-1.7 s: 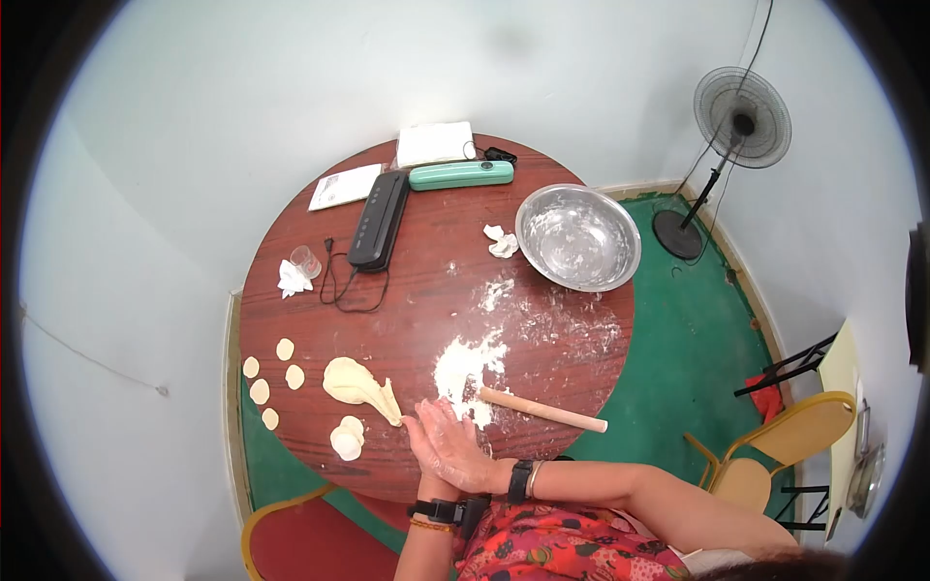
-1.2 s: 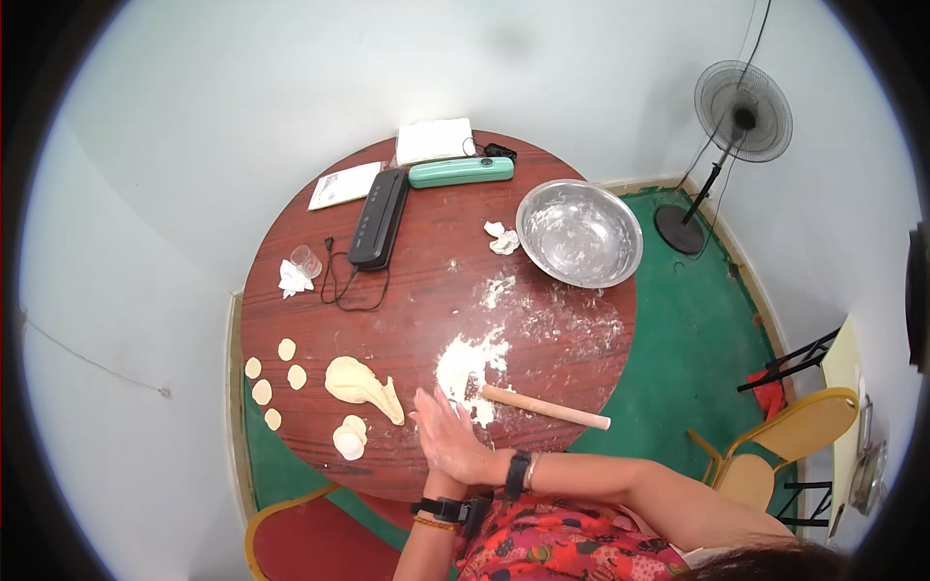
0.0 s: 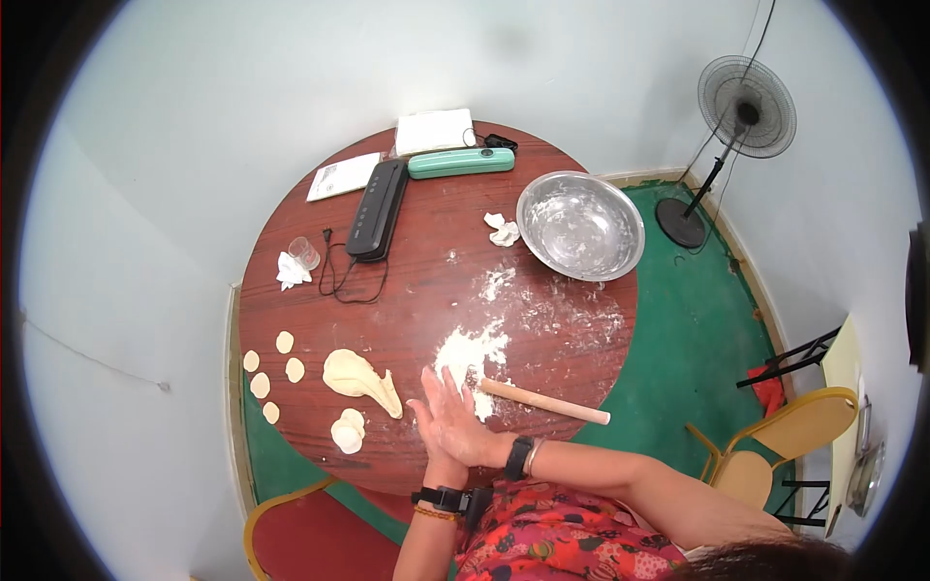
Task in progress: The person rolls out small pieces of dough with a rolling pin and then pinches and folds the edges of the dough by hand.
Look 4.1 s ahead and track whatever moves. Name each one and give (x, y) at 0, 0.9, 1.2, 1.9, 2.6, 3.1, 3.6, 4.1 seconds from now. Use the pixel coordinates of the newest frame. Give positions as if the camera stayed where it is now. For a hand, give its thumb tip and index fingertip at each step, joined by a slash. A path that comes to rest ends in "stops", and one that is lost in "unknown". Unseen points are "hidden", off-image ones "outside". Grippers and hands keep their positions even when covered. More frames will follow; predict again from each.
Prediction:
wooden rolling pin: (545, 402) (546, 402) (543, 400) (544, 400) (545, 399) (519, 416) (513, 422) (511, 418)
small piece of dough: hidden (457, 408) (454, 413) (462, 432) (474, 419) (467, 427) stops
left hand: (403, 403)/(425, 370) (454, 402)/(460, 393) (443, 403)/(454, 399) (463, 422)/(461, 414) (472, 417)/(468, 414) (446, 422)/(440, 420) (457, 433)/(448, 424) (454, 414)/(444, 407)
right hand: (419, 425)/(423, 376) (498, 382)/(503, 355) (523, 403)/(523, 376) (543, 410)/(541, 393) (544, 408)/(541, 393) (522, 426)/(513, 410) (512, 427)/(499, 413) (507, 423)/(495, 408)

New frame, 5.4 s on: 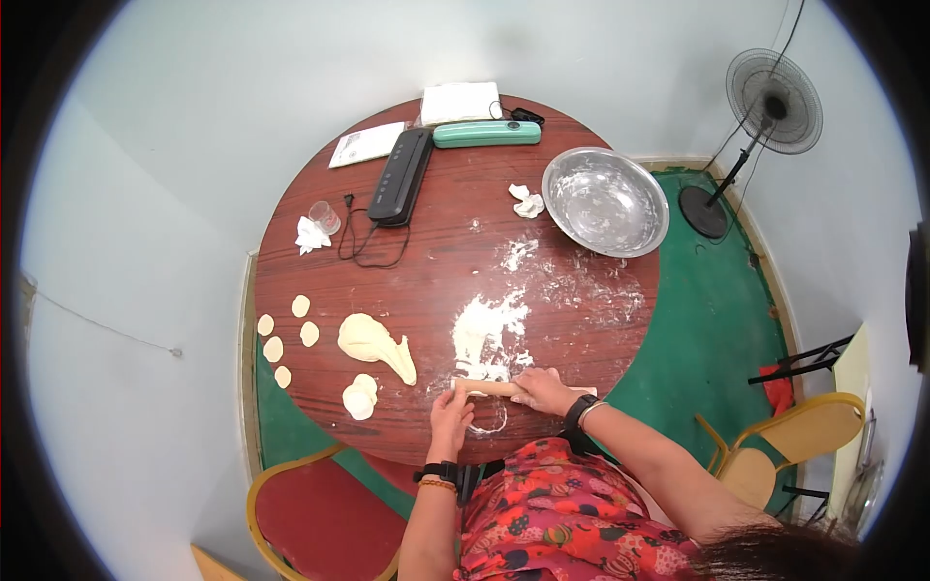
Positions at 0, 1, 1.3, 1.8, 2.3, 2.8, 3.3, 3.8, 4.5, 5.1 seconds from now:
wooden rolling pin: (525, 391) (533, 397) (528, 408) (525, 392) (528, 385) (531, 377) (540, 377) (529, 392) (521, 401) (520, 390)
left hand: (457, 388)/(456, 389) (446, 405)/(438, 399) (467, 421)/(464, 417) (460, 383)/(456, 384) (458, 394)/(448, 385) (478, 406)/(470, 407) (484, 392)/(474, 387) (472, 420)/(466, 421) (478, 393)/(461, 367) (465, 406)/(454, 388)
right hand: (514, 400)/(513, 385) (526, 409)/(521, 391) (519, 420)/(509, 403) (521, 394)/(512, 369) (525, 396)/(523, 376) (532, 390)/(531, 370) (541, 390)/(540, 372) (528, 404)/(525, 385) (521, 403)/(513, 377) (524, 403)/(523, 383)

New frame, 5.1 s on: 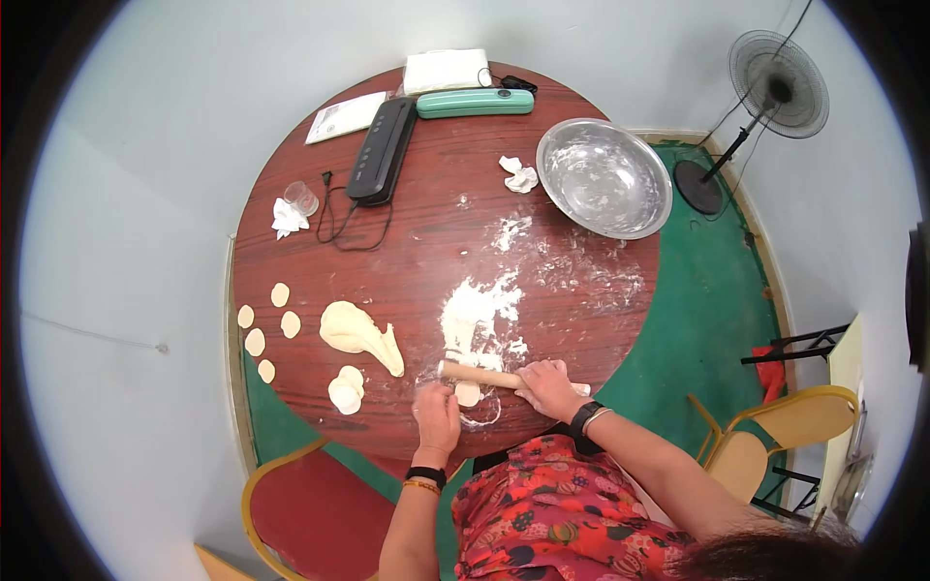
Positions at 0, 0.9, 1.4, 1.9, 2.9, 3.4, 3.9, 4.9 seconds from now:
wooden rolling pin: (514, 381) (524, 397) (526, 385) (526, 375) (529, 380) (527, 369) (528, 402) (528, 372)
left hand: (456, 400)/(445, 381) (463, 387)/(441, 368) (460, 356)/(435, 335) (486, 418)/(479, 401) (472, 355)/(453, 328) (475, 401)/(474, 392) (462, 405)/(449, 384) (470, 401)/(468, 386)
right hand: (519, 395)/(517, 373) (535, 407)/(526, 384) (537, 395)/(533, 371) (538, 388)/(537, 370) (540, 386)/(540, 363) (541, 385)/(542, 368) (544, 412)/(541, 395) (540, 386)/(539, 367)

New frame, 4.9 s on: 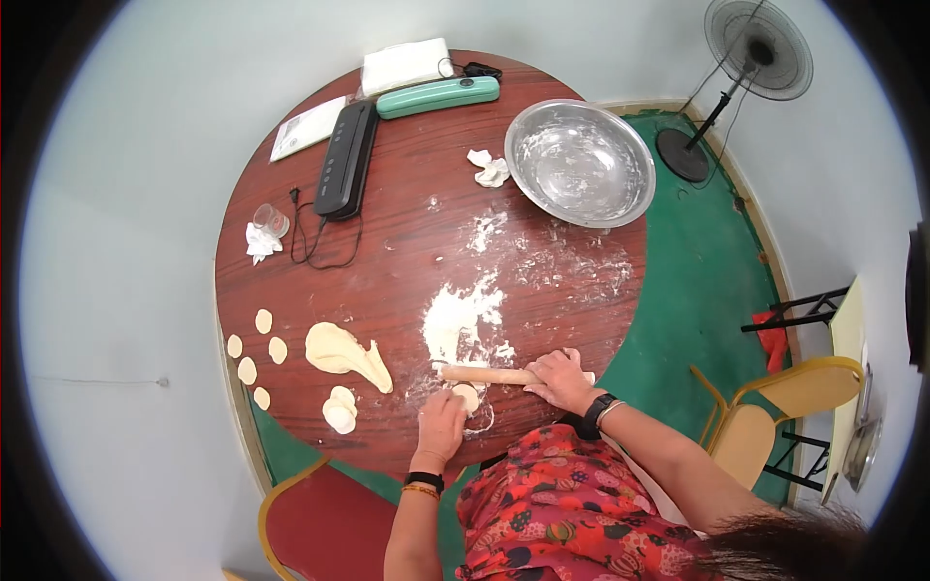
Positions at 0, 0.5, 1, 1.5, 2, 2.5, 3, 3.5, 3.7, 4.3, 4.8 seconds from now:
wooden rolling pin: (517, 376) (520, 404) (519, 384) (517, 372) (518, 382) (519, 398) (517, 379) (529, 371) (525, 379) (519, 391) (517, 378)
left hand: (461, 411)/(457, 397) (458, 423)/(442, 404) (454, 380)/(434, 356) (450, 398)/(436, 376) (482, 431)/(467, 410) (456, 401)/(439, 379) (444, 360)/(418, 336) (466, 426)/(459, 404) (476, 430)/(463, 409) (451, 393)/(429, 371) (445, 358)/(418, 338)
right hand: (531, 390)/(528, 370) (535, 412)/(529, 394) (529, 392)/(519, 373) (527, 382)/(521, 364) (526, 393)/(521, 373) (528, 405)/(515, 386) (523, 385)/(516, 368) (535, 382)/(532, 363) (532, 389)/(527, 370) (527, 397)/(516, 377) (520, 384)/(511, 367)

